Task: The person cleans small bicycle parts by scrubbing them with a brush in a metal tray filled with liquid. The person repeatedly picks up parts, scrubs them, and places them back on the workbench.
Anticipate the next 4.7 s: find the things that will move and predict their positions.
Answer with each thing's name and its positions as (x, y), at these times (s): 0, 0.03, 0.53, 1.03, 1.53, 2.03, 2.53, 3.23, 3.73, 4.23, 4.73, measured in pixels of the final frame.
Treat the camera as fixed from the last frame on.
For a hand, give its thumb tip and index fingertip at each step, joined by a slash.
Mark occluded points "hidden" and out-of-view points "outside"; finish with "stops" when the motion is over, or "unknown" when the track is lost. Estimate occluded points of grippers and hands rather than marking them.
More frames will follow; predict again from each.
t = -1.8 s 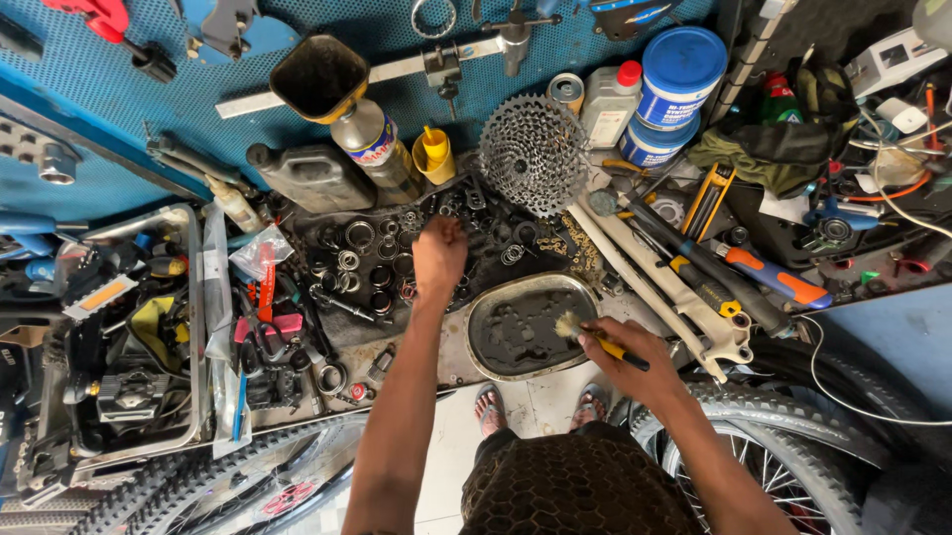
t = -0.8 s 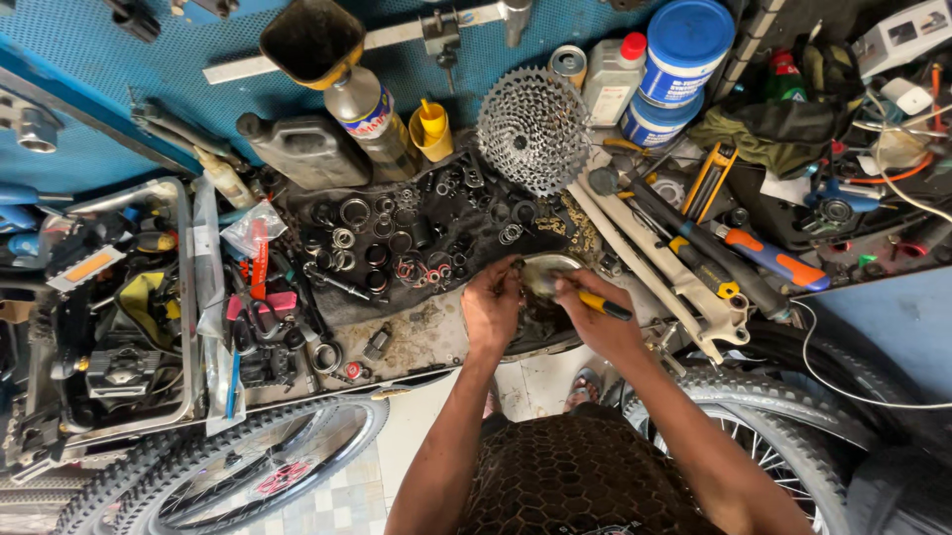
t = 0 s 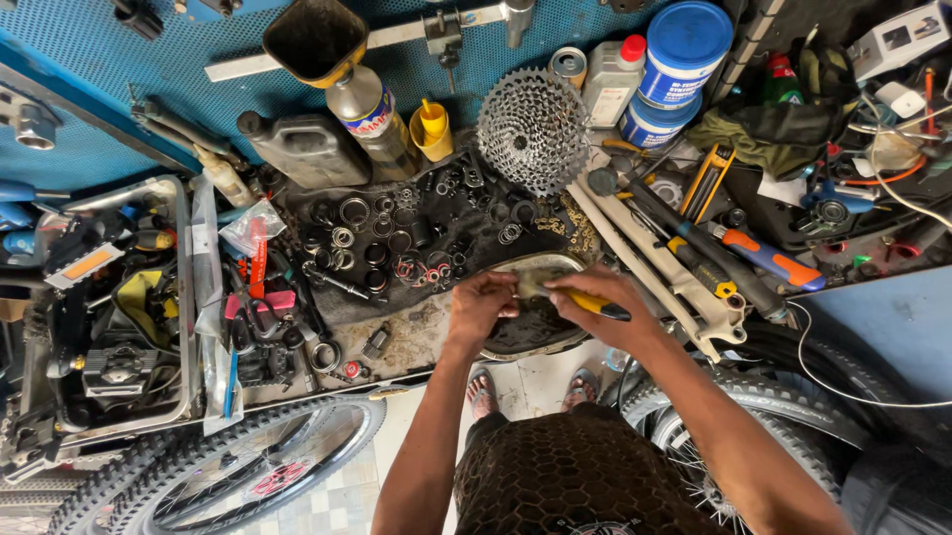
left hand: (511, 290)/(516, 280) (510, 291)/(516, 281) (507, 285)/(516, 272) (509, 278)/(508, 251) (511, 277)/(509, 252) (504, 280)/(505, 265) (511, 284)/(513, 266) (516, 294)/(522, 274) (518, 292)/(524, 284) (508, 290)/(504, 257) (509, 286)/(510, 270)
right hand: (557, 306)/(551, 288) (560, 304)/(555, 286) (577, 318)/(573, 301) (546, 289)/(549, 276) (549, 293)/(548, 291) (576, 312)/(573, 297) (556, 306)/(550, 282) (579, 304)/(570, 280) (579, 320)/(579, 305) (563, 289)/(558, 281) (560, 309)/(557, 289)

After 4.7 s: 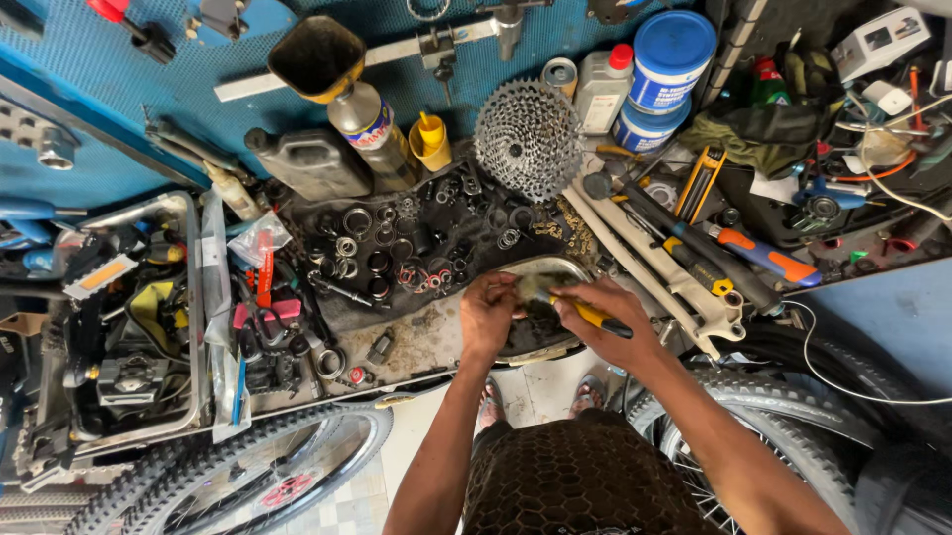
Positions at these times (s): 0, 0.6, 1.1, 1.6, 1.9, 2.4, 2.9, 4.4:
yellow-handled brush: (576, 306) (593, 303) (578, 295) (586, 296) (602, 304) (613, 317) (608, 319) (597, 314)
left hand: (512, 292)/(513, 276) (512, 290)/(522, 277) (518, 292)/(506, 256) (517, 291)/(512, 258) (530, 283)/(528, 271) (541, 304)/(544, 291) (467, 266)/(466, 257) (506, 272)/(493, 260)
right hand: (562, 312)/(559, 294) (583, 311)/(580, 292) (554, 292)/(553, 279) (573, 290)/(567, 294) (587, 297)/(586, 298) (602, 317)/(601, 309) (595, 317)/(594, 311) (585, 317)/(584, 303)

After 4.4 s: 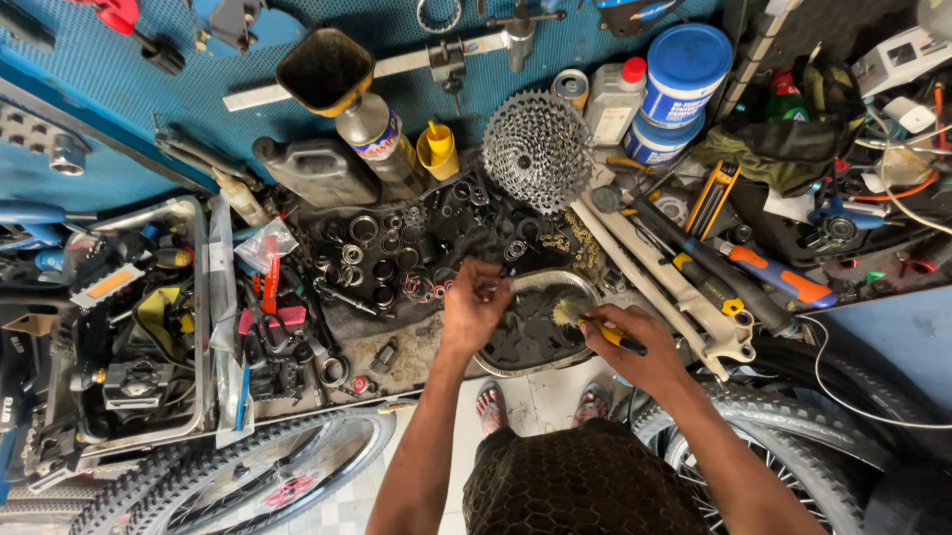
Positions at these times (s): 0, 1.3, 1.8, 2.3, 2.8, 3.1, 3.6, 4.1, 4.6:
yellow-handled brush: (599, 328) (571, 332) (595, 321) (599, 332) (583, 321) (581, 319) (593, 326) (570, 329) (592, 315)
small dark metal fitting: (504, 273) (501, 321) (515, 315) (514, 312) (513, 319) (511, 318) (514, 313) (506, 316) (515, 316)
left hand: (508, 283)/(496, 271) (518, 325)/(508, 300) (523, 324)/(517, 303) (524, 323)/(513, 299) (526, 324)/(517, 304) (524, 322)/(516, 301) (522, 323)/(516, 297) (520, 323)/(515, 293) (524, 324)/(516, 301)
right hand: (587, 331)/(587, 317) (550, 326)/(549, 329) (577, 317)/(582, 311) (585, 331)/(592, 321) (565, 322)/(564, 309) (561, 321)/(561, 306) (572, 327)/(568, 312) (551, 329)/(548, 319) (569, 312)/(573, 303)

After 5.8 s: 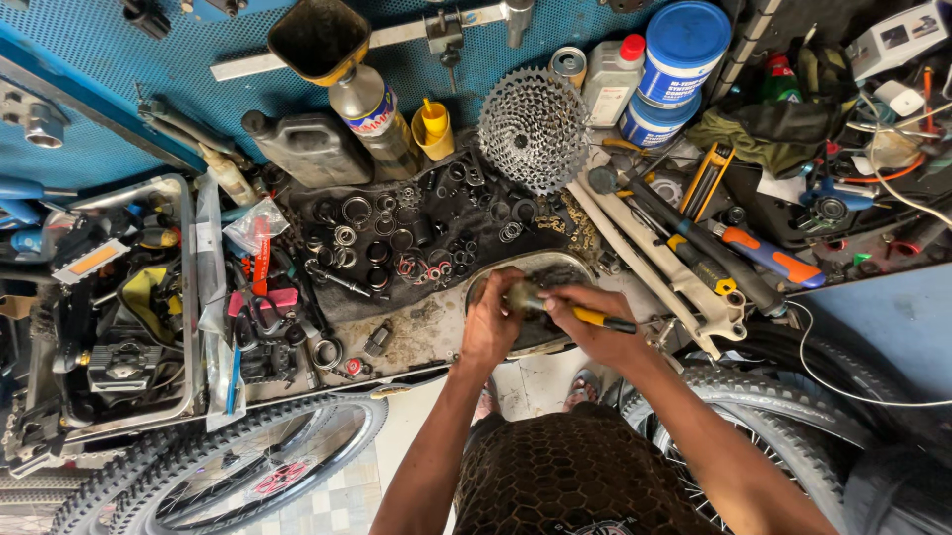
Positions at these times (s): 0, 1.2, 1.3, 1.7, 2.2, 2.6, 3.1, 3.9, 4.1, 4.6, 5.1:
yellow-handled brush: (573, 311) (589, 305) (594, 306) (614, 322) (609, 322) (609, 329) (609, 333) (614, 324) (607, 323) (580, 296) (615, 293)
small dark metal fitting: (507, 299) (522, 297) (523, 292) (506, 275) (485, 254) (468, 237) hidden hidden hidden hidden hidden
small black bicycle part: hidden hidden hidden hidden hidden hidden (452, 227) (534, 304) (526, 300) (509, 291) (539, 281)
left hand: (514, 302)/(512, 271) (527, 302)/(511, 276) (527, 301)/(517, 278) (569, 284)/(580, 264) (534, 293)/(548, 265) (472, 232)/(475, 221) (450, 231)/(457, 219) (521, 307)/(531, 295) (521, 299)/(527, 286) (519, 295)/(513, 275) (534, 301)/(542, 284)
right hand: (553, 308)/(551, 298) (571, 306)/(572, 289) (579, 308)/(579, 290) (596, 313)/(597, 296) (594, 318)/(594, 304) (595, 325)/(599, 311) (593, 333)/(592, 314) (597, 321)/(599, 304) (590, 323)/(592, 307) (559, 289)/(557, 290) (594, 283)/(597, 279)

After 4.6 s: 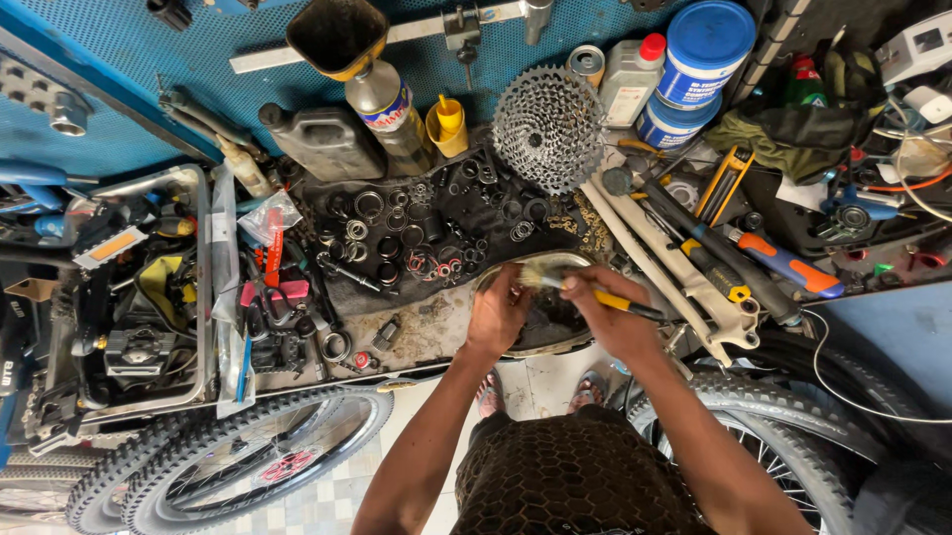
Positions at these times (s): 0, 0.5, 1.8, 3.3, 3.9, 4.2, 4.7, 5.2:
yellow-handled brush: (589, 294) (625, 292) (626, 307) (629, 317) (601, 296) (596, 306) (623, 304) (613, 320)
small black bicycle part: (518, 288) (548, 279) hidden hidden hidden hidden hidden hidden
left hand: (528, 293)/(521, 272) (542, 299)/(550, 282) (544, 278)/(555, 266) (447, 187)/(447, 150) (543, 294)/(537, 260) (538, 296)/(532, 270) (528, 301)/(531, 272) (542, 304)/(537, 276)
right hand: (568, 287)/(566, 288) (603, 282)/(607, 278) (606, 299)/(615, 295) (610, 315)/(615, 299) (580, 291)/(578, 289) (575, 299)/(577, 302) (610, 292)/(607, 286) (599, 323)/(611, 314)

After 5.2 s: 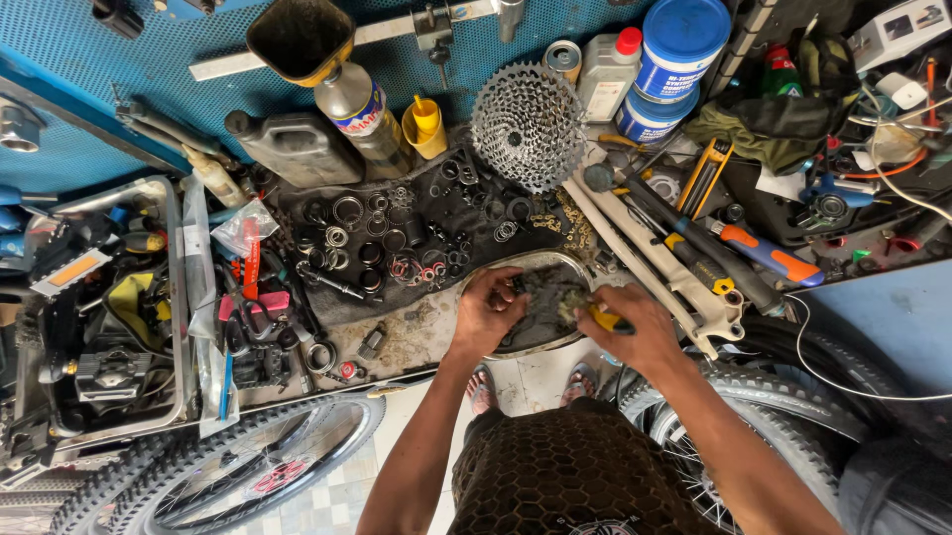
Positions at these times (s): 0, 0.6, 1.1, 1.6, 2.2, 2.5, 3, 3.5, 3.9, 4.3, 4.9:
yellow-handled brush: (595, 314) (576, 298) (604, 293) (588, 306) (575, 294) (583, 288) (584, 314) (570, 298) (569, 312) (595, 311) (602, 325)
short black metal sleeve: (513, 287) (510, 305) (517, 287) (516, 288) (509, 295) (510, 292) (513, 290) (509, 296) (506, 298) (528, 280) (475, 241)
left hand: (525, 300)/(519, 273) (526, 314)/(520, 284) (522, 305)/(518, 272) (527, 305)/(517, 273) (531, 308)/(517, 277) (530, 307)/(521, 276) (525, 304)/(524, 275) (524, 309)/(504, 267) (521, 309)/(508, 264) (541, 293)/(541, 262) (482, 245)/(474, 224)
right hand: (581, 318)/(593, 308) (554, 289)/(567, 303) (583, 284)/(593, 296) (573, 308)/(588, 299) (557, 287)/(565, 290) (569, 283)/(574, 284) (576, 330)/(582, 309) (558, 304)/(558, 289) (557, 317)/(555, 300) (584, 313)/(586, 298) (590, 323)/(593, 309)

